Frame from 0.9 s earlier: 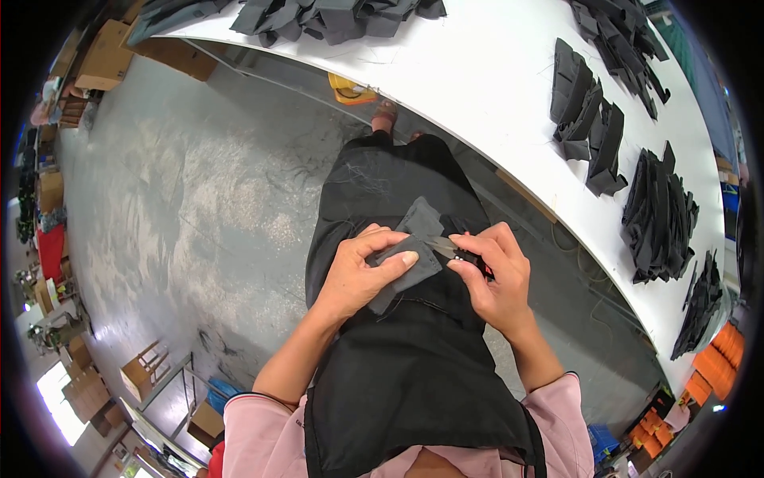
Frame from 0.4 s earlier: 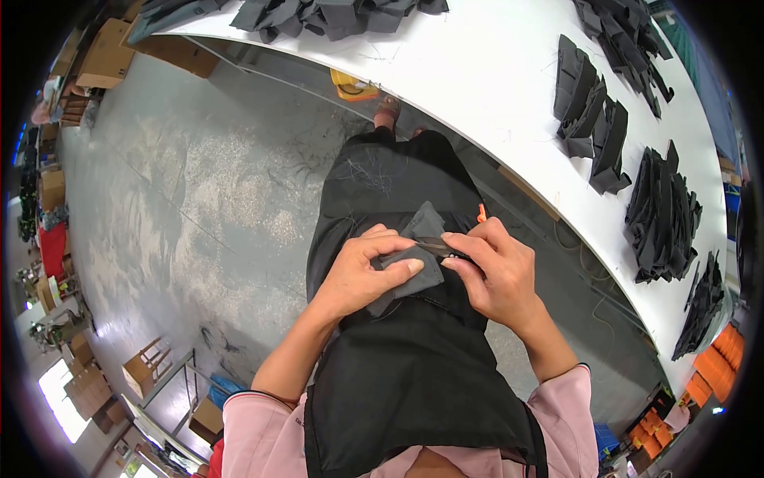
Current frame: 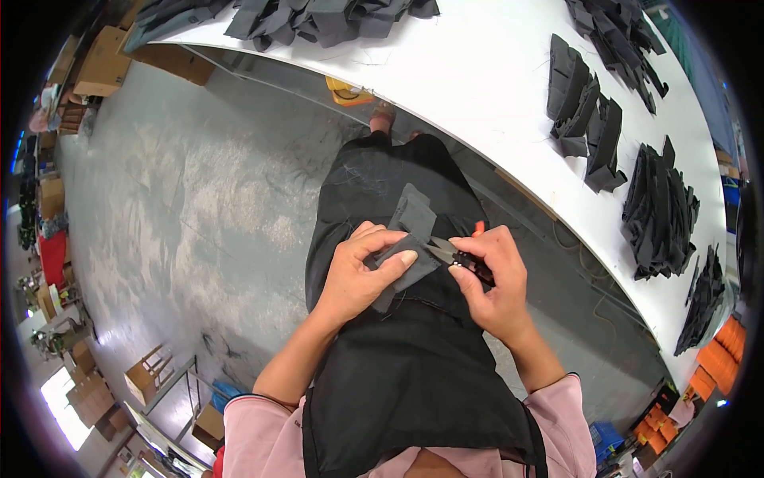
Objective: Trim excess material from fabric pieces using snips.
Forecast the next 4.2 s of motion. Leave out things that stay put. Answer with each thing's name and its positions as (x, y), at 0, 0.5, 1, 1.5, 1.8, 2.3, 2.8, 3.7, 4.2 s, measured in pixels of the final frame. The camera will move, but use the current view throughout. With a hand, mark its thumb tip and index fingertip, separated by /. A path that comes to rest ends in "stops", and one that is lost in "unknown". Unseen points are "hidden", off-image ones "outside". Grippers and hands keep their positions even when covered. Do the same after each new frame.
dark gray fabric piece: (408, 249) (412, 246) (405, 241) (403, 240) (401, 241) (406, 245) (424, 252) (395, 251) (395, 255)
black thread snips: (457, 257) (434, 251) (443, 256) (447, 259) (440, 254) (437, 252) (457, 216) (435, 269) (438, 265)
left hand: (410, 260)/(410, 246) (415, 261)/(413, 244) (402, 248)/(399, 241) (402, 245)/(397, 238) (401, 245)/(396, 239) (403, 241)/(401, 244) (401, 246)/(424, 255) (381, 221)/(383, 238) (387, 228)/(382, 239)
right hand: (455, 266)/(456, 241) (439, 260)/(441, 239) (444, 266)/(449, 241) (448, 271)/(454, 249) (441, 264)/(446, 244) (442, 261)/(443, 243) (425, 219)/(430, 230) (432, 275)/(437, 255) (435, 274)/(439, 256)

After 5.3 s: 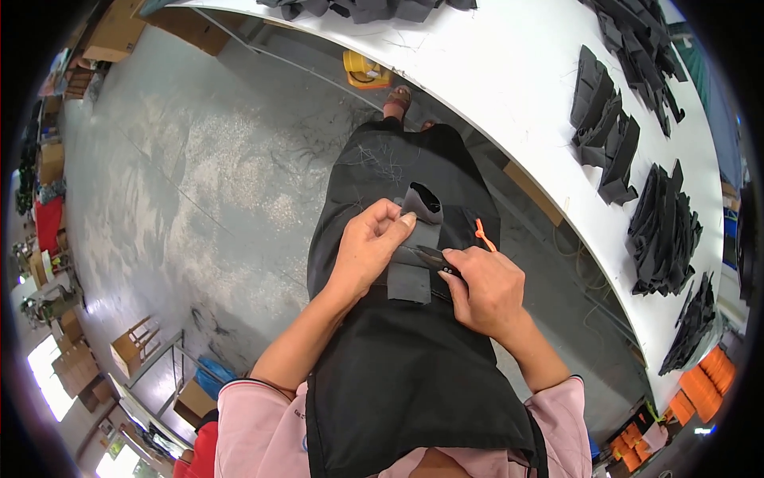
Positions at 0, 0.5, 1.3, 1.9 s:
black thread snips: (442, 263) (436, 265) (439, 267) (465, 257)
right hand: (447, 273)/(449, 254) (434, 273)/(442, 255) (436, 275)/(446, 263) (447, 267)/(464, 246)

